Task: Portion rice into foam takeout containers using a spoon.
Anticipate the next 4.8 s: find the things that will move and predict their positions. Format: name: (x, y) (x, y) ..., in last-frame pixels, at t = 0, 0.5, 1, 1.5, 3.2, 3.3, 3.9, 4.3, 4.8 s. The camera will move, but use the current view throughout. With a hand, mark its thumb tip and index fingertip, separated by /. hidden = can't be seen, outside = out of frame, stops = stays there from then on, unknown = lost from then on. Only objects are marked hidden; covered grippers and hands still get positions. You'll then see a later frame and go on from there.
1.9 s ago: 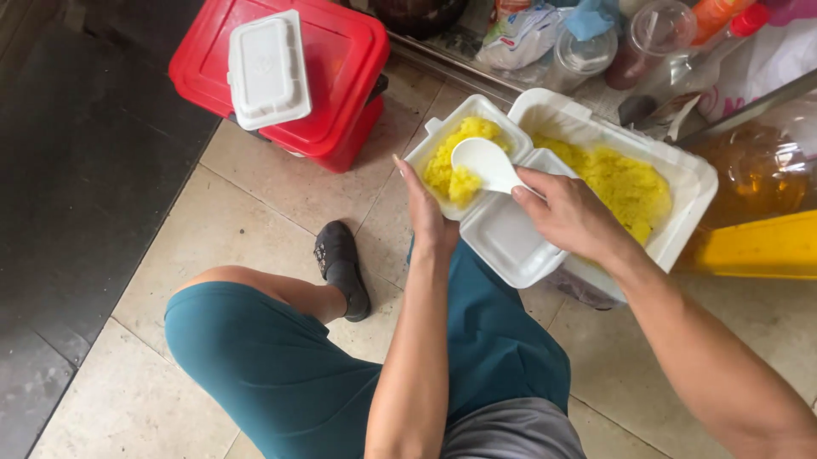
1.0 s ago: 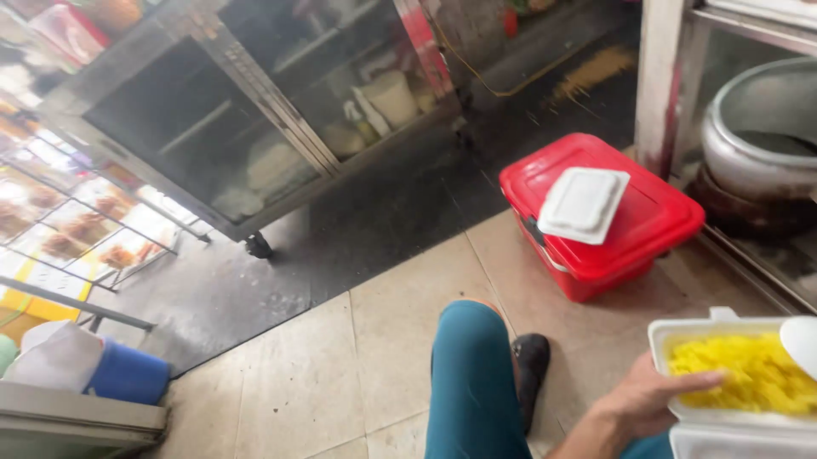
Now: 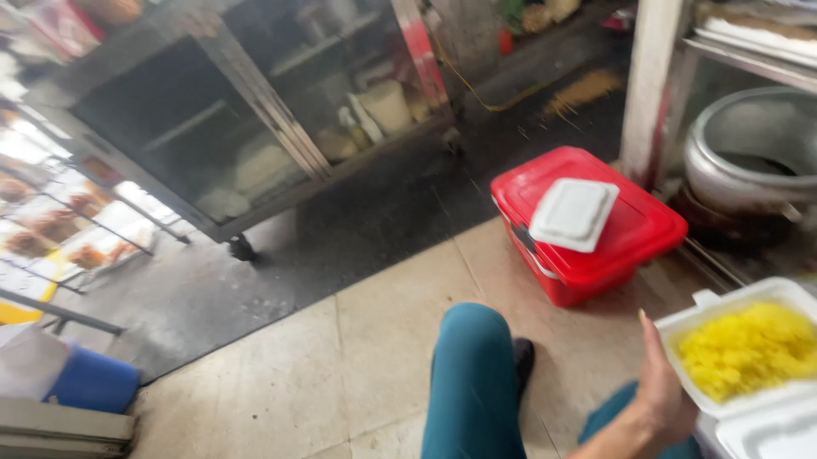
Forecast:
white foam clamshell container: (751, 375) (764, 396) (639, 245) (586, 227) (588, 209) stops
left hand: (638, 317)/(709, 316) (671, 383)/(706, 368) (597, 230)/(541, 192) (502, 202)/(505, 194) unknown

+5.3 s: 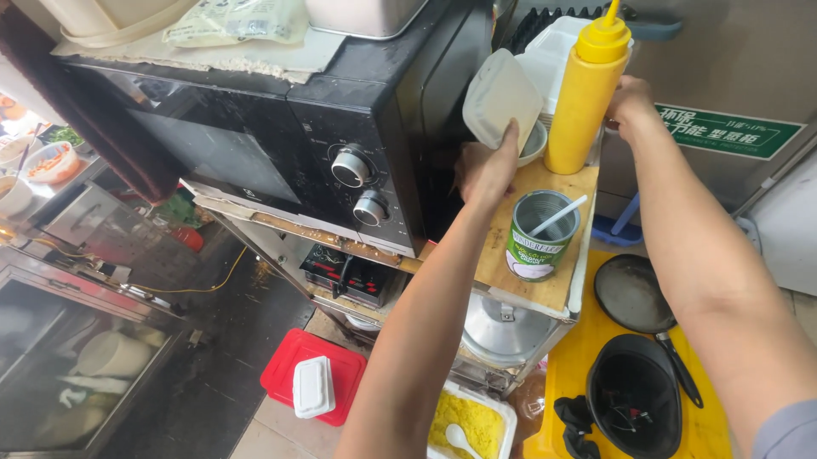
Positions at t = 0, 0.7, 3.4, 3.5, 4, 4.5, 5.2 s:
white foam clamshell container: (554, 57) (555, 70) (172, 276) (165, 313) outside outside outside
translucent white plastic lid: (502, 102) (500, 142) hidden hidden hidden hidden hidden
left hand: (520, 119)/(506, 164) (494, 168)/(477, 206) outside outside/(153, 453) outside outside outside
right hand: (591, 89)/(595, 85) (579, 102)/(564, 76) (258, 380)/(263, 341) (241, 394)/(246, 355) outside (183, 442)/(199, 411) (191, 456)/(199, 425)

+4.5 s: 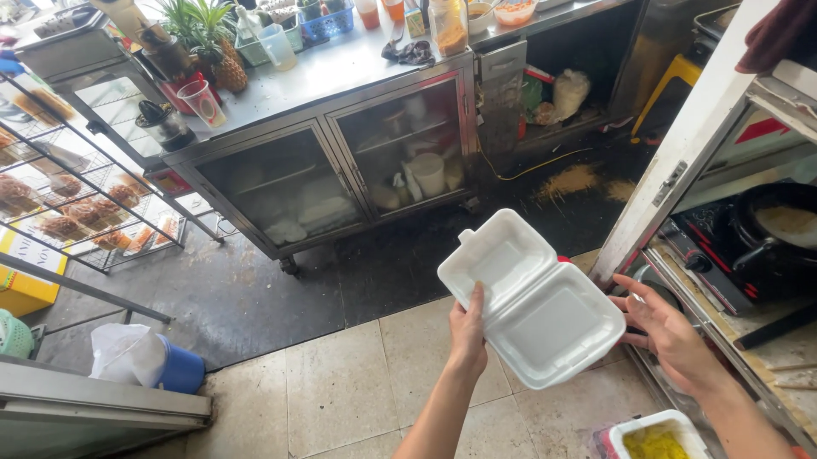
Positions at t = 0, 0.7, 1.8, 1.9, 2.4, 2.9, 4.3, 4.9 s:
white foam clamshell container: (530, 297) (550, 314) (546, 300) (537, 295) (514, 267) (502, 253) (553, 292) (568, 324)
white foam clamshell container: hidden hidden (579, 275) (567, 273) (533, 241) (508, 231) (560, 342) (581, 333)
white foam clamshell container: hidden hidden hidden (569, 262) (553, 260) (536, 246) hidden hidden
left hand: (476, 287)/(478, 288) (498, 284)/(495, 285) (525, 266)/(519, 266) (521, 261)/(511, 261) (502, 229)/(492, 233) (499, 216)/(497, 223) (553, 273)/(547, 264) unknown
right hand: (634, 300)/(615, 282) (597, 311)/(591, 291) (691, 280)/(673, 271) (686, 281)/(669, 272) (658, 250)/(646, 243) (580, 229)/(571, 220) outside outside

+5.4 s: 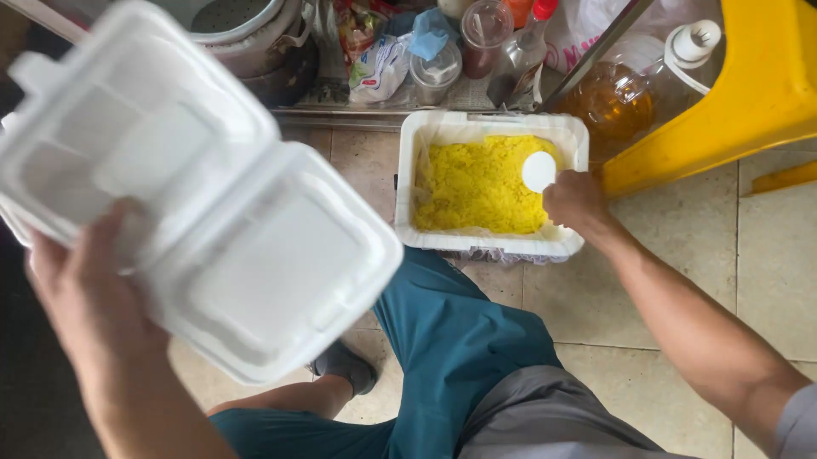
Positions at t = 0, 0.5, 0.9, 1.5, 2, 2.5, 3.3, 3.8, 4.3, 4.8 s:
white plastic rice spoon: (543, 176) (537, 151) (479, 157) (460, 173) (490, 182) (483, 169) (530, 176) (524, 192) (491, 207) (470, 155)
white foam clamshell container: (204, 204) (331, 219) (320, 216) (310, 231) (356, 220) (469, 186) (379, 237) (402, 257) (412, 252) (422, 218)
left hand: (120, 220)/(74, 171) (265, 186)/(257, 163) (253, 191)/(247, 168) (250, 193)/(241, 165) (300, 180)/(295, 159) (398, 164)/(411, 152) (347, 228)/(329, 220) (354, 239)/(342, 233) (368, 229)/(355, 227) (379, 211)/(363, 206)
right hand: (549, 187)/(554, 196) (537, 154)/(542, 168) (480, 156)/(473, 163) (447, 164)/(444, 166) (493, 179)/(483, 179) (485, 178)/(476, 183) (558, 187)/(542, 167) (546, 201)/(534, 195) (512, 213)/(501, 201) (491, 171)/(473, 159)

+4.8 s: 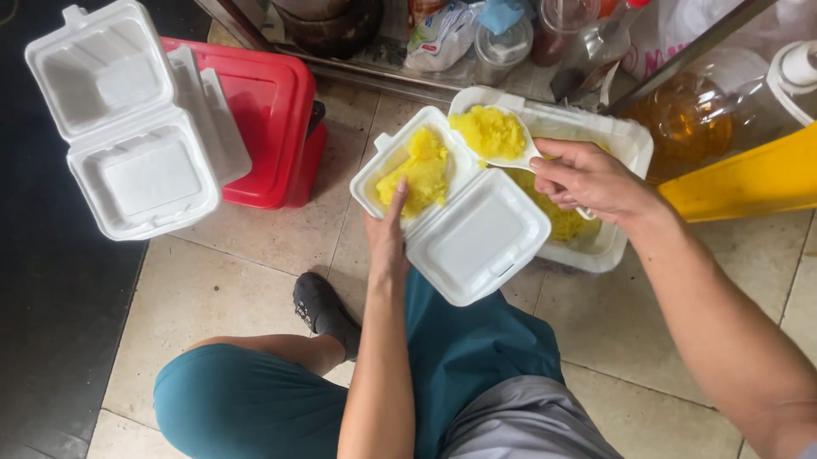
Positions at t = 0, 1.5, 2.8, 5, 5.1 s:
white plastic rice spoon: (514, 148) (579, 131) hidden (509, 201) (504, 193)
white foam clamshell container: (449, 204) (488, 149) outside hidden hidden
white foam clamshell container: (123, 122) (123, 122) (171, 117) (146, 211) (180, 235)
left hand: (407, 188)/(392, 179) (392, 186)/(428, 151) (111, 100)/(68, 111) outside (55, 237)/(62, 183)
right hand: (534, 170)/(517, 153) (529, 160)/(524, 147) outside (514, 204)/(511, 212) (508, 200)/(504, 205)

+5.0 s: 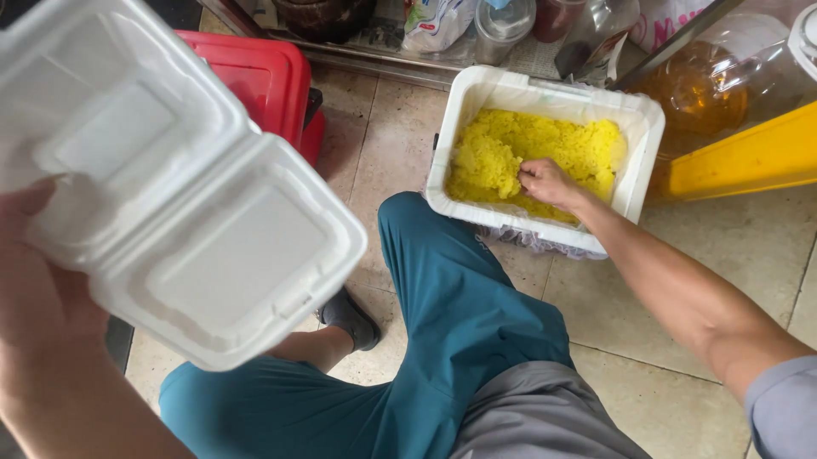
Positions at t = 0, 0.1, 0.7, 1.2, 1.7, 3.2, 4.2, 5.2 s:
white plastic rice spoon: (513, 176) (509, 169) (594, 126) (542, 102) (580, 127) (522, 140) (588, 112) (573, 8)
white foam clamshell container: (166, 185) (200, 206) (473, 197) (524, 166) (449, 195) (433, 213) (472, 156) (477, 46)
left hand: (1, 190)/(15, 151) (85, 203)/(87, 155) (430, 151)/(432, 133) (461, 132)/(462, 120) (336, 170)/(339, 168) (339, 187)/(365, 186) (328, 162)/(375, 119) (477, 75)/(444, 33)
right hand: (518, 178)/(516, 186) (512, 175)/(509, 180) (612, 137)/(611, 146) (604, 113)/(573, 90) (603, 144)/(595, 127) (543, 158)/(536, 166) (582, 139)/(585, 138) (537, 65)/(529, 72)

